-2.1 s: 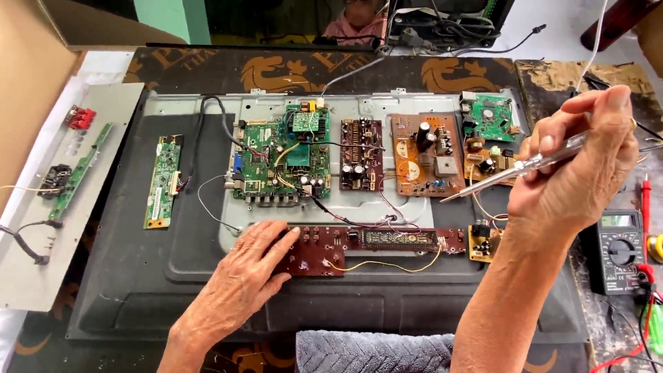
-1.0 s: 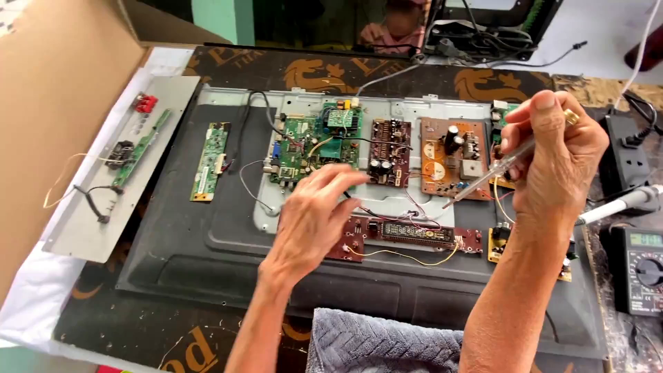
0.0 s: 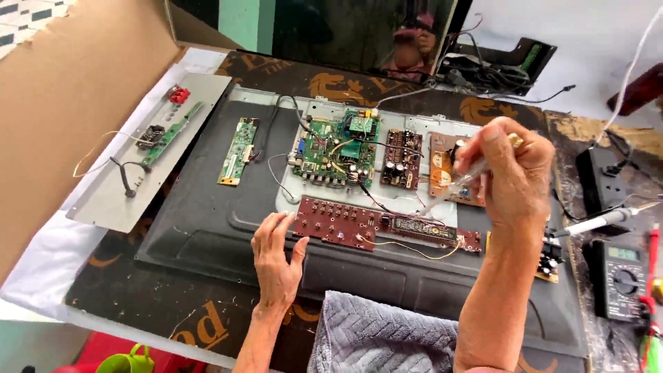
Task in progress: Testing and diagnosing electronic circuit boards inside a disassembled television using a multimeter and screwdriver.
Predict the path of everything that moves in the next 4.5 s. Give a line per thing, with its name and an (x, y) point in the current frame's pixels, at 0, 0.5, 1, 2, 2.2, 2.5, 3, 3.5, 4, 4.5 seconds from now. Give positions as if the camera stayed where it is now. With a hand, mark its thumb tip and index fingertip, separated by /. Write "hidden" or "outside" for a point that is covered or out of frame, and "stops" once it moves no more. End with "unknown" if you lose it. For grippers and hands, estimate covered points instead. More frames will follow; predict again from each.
clear-handled tester screwdriver: (463, 181) (358, 231) (364, 263) (362, 258) (361, 259) (360, 262) (361, 259) (358, 258) (359, 268) (355, 272)
left hand: (306, 239)/(295, 219) (325, 255)/(317, 229) (325, 255)/(322, 231) (326, 239)/(323, 229) stops
right hand: (478, 125)/(464, 154) (353, 217)/(364, 224) (374, 277)/(358, 258) (379, 271)/(361, 254) (379, 272)/(359, 255) (380, 283)/(359, 263) (376, 277)/(362, 262) (373, 276)/(357, 257) (367, 280)/(353, 263) (360, 285)/(350, 268)

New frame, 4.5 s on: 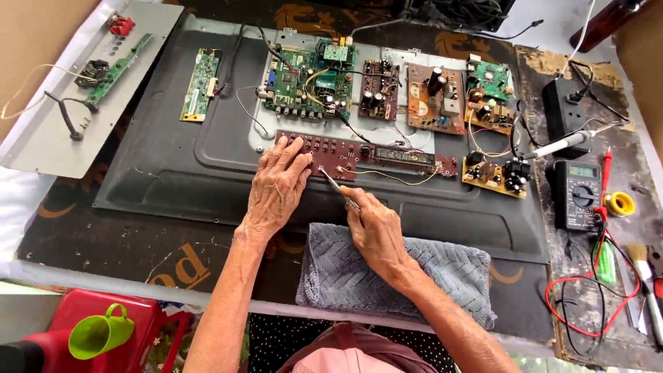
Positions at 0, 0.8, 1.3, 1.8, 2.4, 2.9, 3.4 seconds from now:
clear-handled tester screwdriver: (345, 196) (344, 196) (341, 188) (345, 160) (311, 153) (316, 152) (319, 147)
right hand: (351, 208)/(340, 191) (349, 208)/(341, 190) (356, 206)/(343, 187) (349, 182)/(346, 165) (324, 170)/(328, 161) (326, 166)/(329, 161) (323, 162)/(330, 160)

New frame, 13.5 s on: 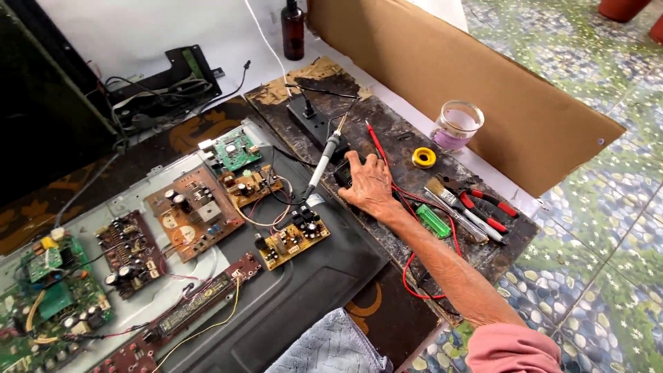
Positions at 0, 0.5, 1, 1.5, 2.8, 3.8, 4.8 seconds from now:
right hand: (343, 191)/(348, 157) (342, 183)/(346, 155) (316, 185)/(316, 182) (204, 160)/(204, 166) (228, 134)/(236, 133) (230, 130)/(228, 130) (222, 165)/(231, 167)

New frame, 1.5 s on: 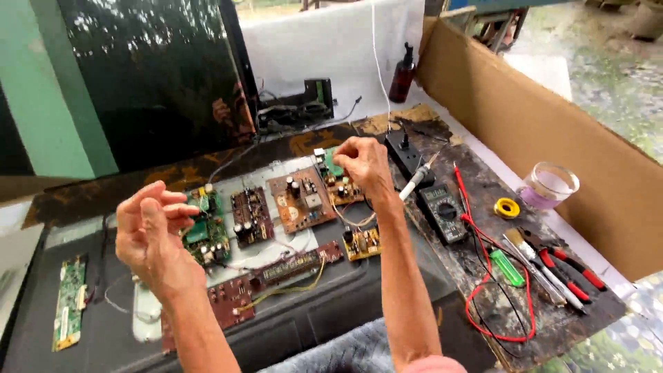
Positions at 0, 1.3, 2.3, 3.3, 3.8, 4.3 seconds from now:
left hand: (148, 201)/(161, 189) (176, 194)/(182, 189) (169, 196)/(173, 191) (148, 201)/(167, 214) (159, 196)/(174, 205) (168, 197)/(179, 205)
right hand: (335, 156)/(334, 161) (339, 147)/(345, 149) (345, 144)/(343, 144) (336, 167)/(342, 170) (330, 198)/(340, 199) (324, 209)/(343, 198)

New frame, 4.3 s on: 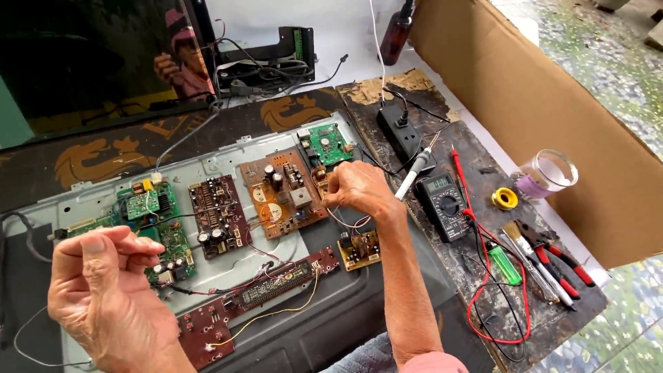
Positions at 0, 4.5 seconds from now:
white and grey soldering iron: (412, 174) (429, 147)
right hand: (319, 208)/(347, 199) (443, 145)/(439, 142)

